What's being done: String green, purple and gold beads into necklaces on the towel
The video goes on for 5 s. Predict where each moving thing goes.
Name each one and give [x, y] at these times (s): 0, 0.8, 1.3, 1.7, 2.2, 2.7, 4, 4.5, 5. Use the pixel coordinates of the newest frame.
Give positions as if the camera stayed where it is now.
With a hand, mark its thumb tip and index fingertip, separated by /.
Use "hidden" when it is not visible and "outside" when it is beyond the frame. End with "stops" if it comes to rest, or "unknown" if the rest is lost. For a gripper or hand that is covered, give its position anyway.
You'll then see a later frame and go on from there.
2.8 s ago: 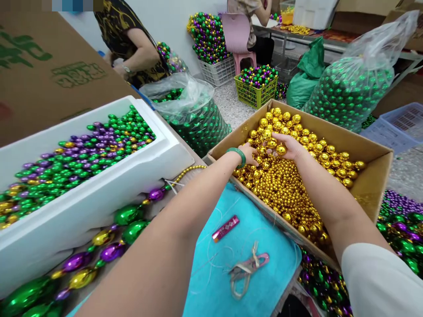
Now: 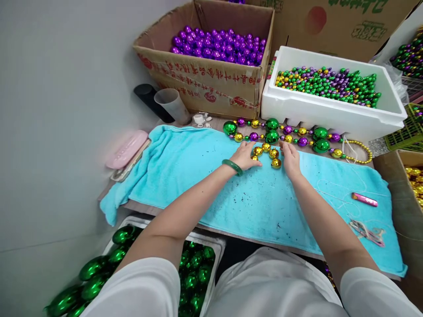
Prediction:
handful of large purple beads: hidden hidden hidden hidden [234, 70] [244, 98] [243, 158] stops
left hand: [262, 166]/[255, 142] [227, 84]/[228, 81] [232, 75]/[236, 59] [239, 84]/[245, 76] [243, 73]/[244, 68] [243, 84]/[245, 85] [218, 49]/[217, 48] unknown
right hand: [284, 144]/[279, 143] [287, 161]/[287, 157] stops

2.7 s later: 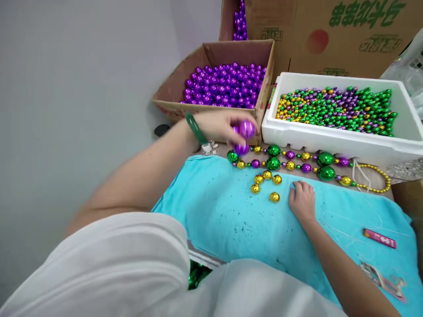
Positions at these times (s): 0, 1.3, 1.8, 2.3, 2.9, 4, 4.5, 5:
handful of large purple beads: [243, 137] [248, 185] stops
handful of large purple beads: hidden hidden hidden [202, 92] [224, 180] [242, 179] stops
left hand: [240, 127]/[244, 124] [219, 95]/[219, 92] unknown

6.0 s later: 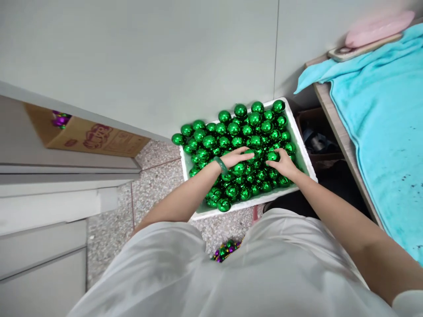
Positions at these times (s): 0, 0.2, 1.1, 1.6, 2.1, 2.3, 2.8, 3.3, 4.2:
handful of large green beads: [239, 166] [243, 166] [257, 165] [273, 144] outside outside outside outside outside
handful of large green beads: [272, 158] [259, 141] [263, 145] [381, 145] outside outside outside outside outside
left hand: [255, 155]/[254, 152] [256, 159]/[255, 153] [265, 175]/[261, 161] [292, 156]/[292, 141] outside outside unknown
right hand: [268, 162]/[271, 150] [260, 148]/[257, 135] [265, 152]/[263, 136] [380, 155]/[405, 127] outside outside outside outside outside

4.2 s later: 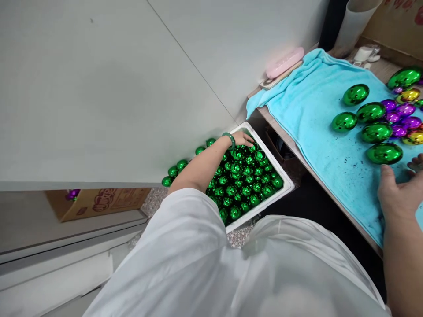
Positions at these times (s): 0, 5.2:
left hand: [252, 146]/[253, 142] [253, 191]/[247, 177]
right hand: [377, 172]/[419, 154] [380, 171]/[397, 156]

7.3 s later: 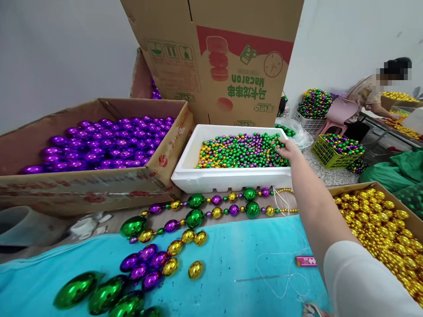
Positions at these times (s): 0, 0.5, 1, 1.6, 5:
handful of small green beads: [280, 149] [278, 152] [269, 156] [228, 247] [234, 246]
right hand: [278, 139]/[277, 139] [277, 148]/[277, 141] [267, 156]/[265, 149] [230, 251]/[225, 243] [258, 158]/[259, 156]

